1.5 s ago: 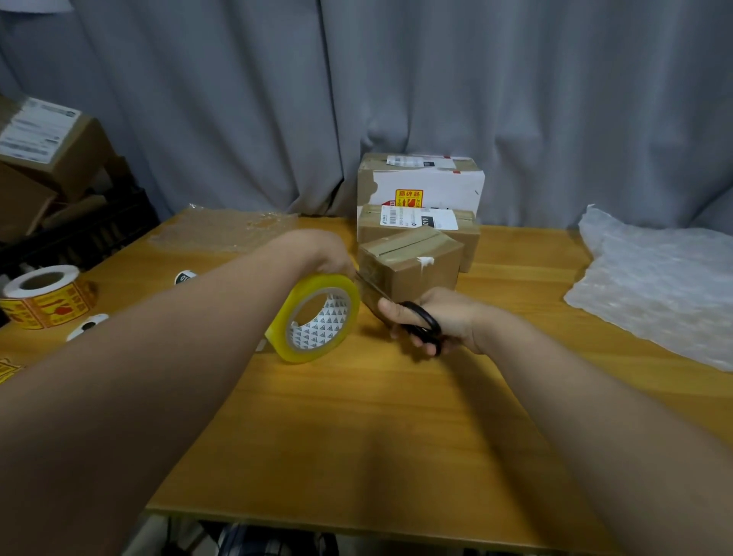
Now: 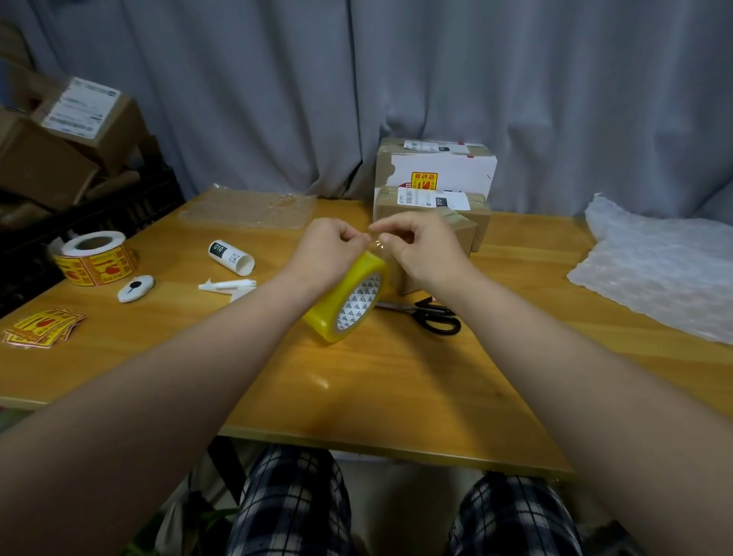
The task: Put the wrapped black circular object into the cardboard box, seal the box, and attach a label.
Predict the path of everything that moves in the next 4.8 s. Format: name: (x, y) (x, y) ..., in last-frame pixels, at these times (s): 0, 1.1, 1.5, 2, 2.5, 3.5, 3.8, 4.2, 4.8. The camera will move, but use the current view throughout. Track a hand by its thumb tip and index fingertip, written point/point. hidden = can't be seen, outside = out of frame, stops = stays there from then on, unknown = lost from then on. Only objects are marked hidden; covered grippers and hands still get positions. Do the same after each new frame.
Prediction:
yellowish packing tape roll: (347, 298) (586, 306) (568, 311) stops
small brown cardboard box: (449, 238) (431, 247) (423, 243) (420, 253) (409, 250) stops
yellow and red fragile sticker: hidden hidden hidden hidden hidden (315, 316) (364, 296) (394, 295) (376, 277)
left hand: (368, 228)/(369, 240) (401, 247)/(423, 223) (420, 249)/(419, 231) (419, 228)/(422, 218) (383, 225)/(374, 247) (332, 318)/(316, 308) (358, 277)/(358, 285) (376, 282)/(380, 287) (375, 284)/(383, 282)
right hand: (379, 232)/(367, 226) (512, 293)/(501, 255) (405, 268)/(423, 224) (423, 274)/(427, 229) (404, 260)/(428, 216) (322, 304)/(333, 291) (370, 280)/(369, 282) (394, 275)/(399, 260) (383, 281)/(376, 269)

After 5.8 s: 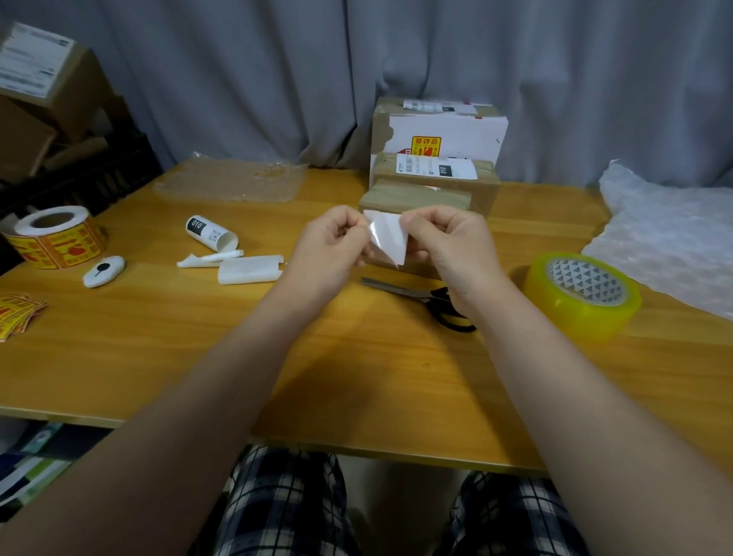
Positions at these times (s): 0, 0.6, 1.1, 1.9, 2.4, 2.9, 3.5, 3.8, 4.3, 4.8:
small brown cardboard box: (415, 212) (415, 212) (415, 223) (420, 203) (419, 200) (422, 198) (421, 207) (421, 208) (403, 214) (404, 223)
yellow and red fragile sticker: (387, 237) (374, 244) (455, 242) (429, 202) (423, 201) (422, 200) (425, 222) (421, 227) (402, 236) (404, 238)
small white sticker backing paper: (379, 233) (285, 287) stops
left hand: (364, 232)/(373, 236) (277, 280)/(279, 284) (394, 227)/(392, 170) (408, 172)/(408, 172) (418, 179)/(409, 171) (417, 186)/(410, 167) (424, 218)/(411, 186) (415, 208)/(406, 188) (386, 214)/(385, 195) (229, 243)/(231, 226)
right hand: (404, 219)/(396, 223) (404, 236)/(389, 237) (448, 234)/(452, 218) (428, 200)/(454, 156) (422, 197)/(443, 155) (434, 184)/(467, 160) (418, 232)/(438, 196) (422, 216)/(435, 198) (397, 229)/(421, 204) (330, 228)/(334, 198)

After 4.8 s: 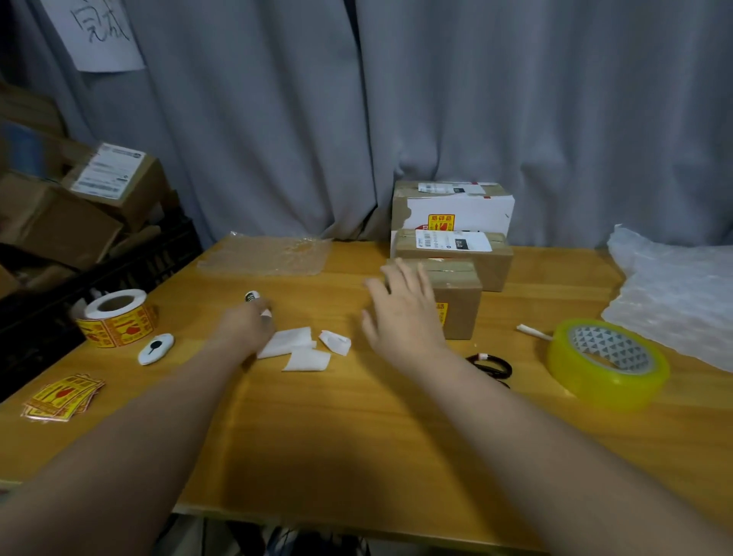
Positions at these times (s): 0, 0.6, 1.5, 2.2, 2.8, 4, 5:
white printed shipping label: (258, 304) (406, 265) (425, 296) (434, 262) (416, 287) (412, 294) (408, 290)
left hand: (267, 318)/(268, 301) (380, 273)/(388, 263) (417, 285)/(419, 278) (411, 269)/(417, 275) (413, 255)/(424, 260) (414, 262)/(420, 268) (412, 271)/(415, 276)
right hand: (363, 305)/(365, 278) (416, 249)/(417, 259) (421, 277)/(430, 268) (433, 259)/(441, 233) (423, 258)/(412, 244) (416, 264)/(411, 258) (411, 267)/(405, 265)

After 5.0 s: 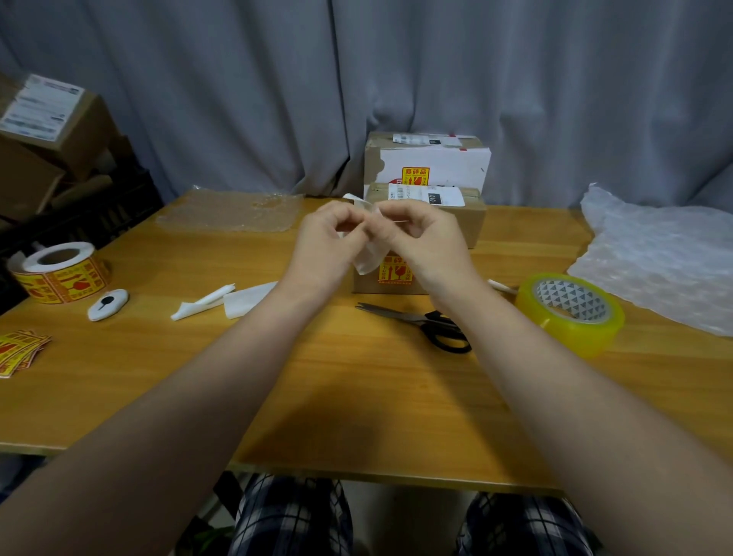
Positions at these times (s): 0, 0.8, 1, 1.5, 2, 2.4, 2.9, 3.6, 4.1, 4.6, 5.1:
white printed shipping label: (370, 238) (383, 219) (366, 224) (398, 220) (403, 239) (390, 220) (379, 210) (396, 200) (399, 216) stops
curled white label backing paper: hidden (362, 219) (343, 207) (329, 215) (282, 261) (317, 279) stops
left hand: (376, 219)/(379, 225) (356, 211)/(357, 223) (367, 219)/(368, 226) (301, 207)/(309, 216) (290, 259)/(290, 268) (390, 194)/(396, 211) (376, 204)/(385, 186) (366, 186)/(365, 186) (371, 207)/(358, 197) stops
right hand: (373, 213)/(368, 212) (405, 209)/(391, 209) (368, 204)/(364, 212) (424, 212)/(423, 212) (434, 218)/(452, 207) (414, 188)/(437, 170) (406, 189)/(418, 168) (419, 199)/(436, 202) (425, 210)/(443, 211) (427, 212)/(442, 222) (423, 215)/(440, 219)

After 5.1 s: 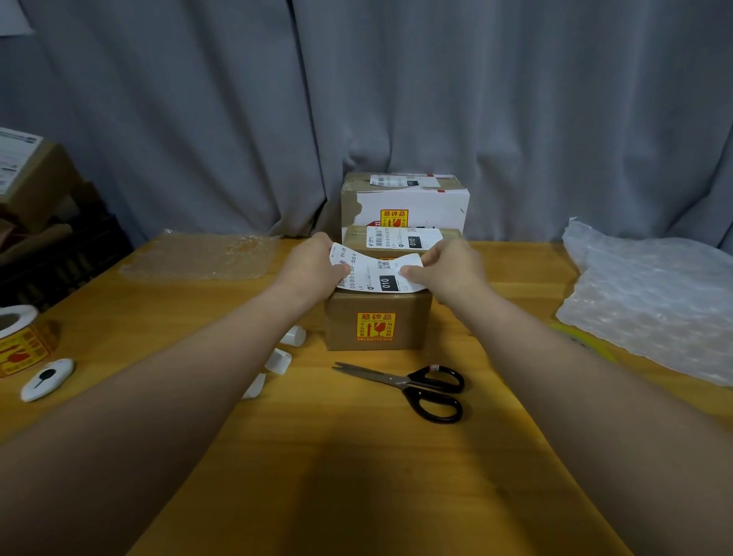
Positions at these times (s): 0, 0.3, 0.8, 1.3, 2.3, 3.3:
small brown cardboard box: (377, 312) (377, 312) (377, 312) (377, 312) (377, 312) (401, 285)
yellow and red fragile sticker: (376, 327) (376, 327) (376, 327) (376, 327) (376, 327) (401, 300)
white printed shipping label: (377, 271) (369, 271) (365, 271) (374, 278) (372, 278) (405, 258)
left hand: (346, 260)/(334, 247) (344, 260)/(332, 248) (347, 263)/(335, 259) (299, 238)/(322, 279) (365, 306)/(353, 273) (389, 271)/(375, 259)
right hand: (402, 265)/(420, 268) (351, 295)/(370, 248) (340, 320)/(372, 250) (313, 323)/(334, 250) (380, 323)/(398, 251) (419, 278)/(437, 247)

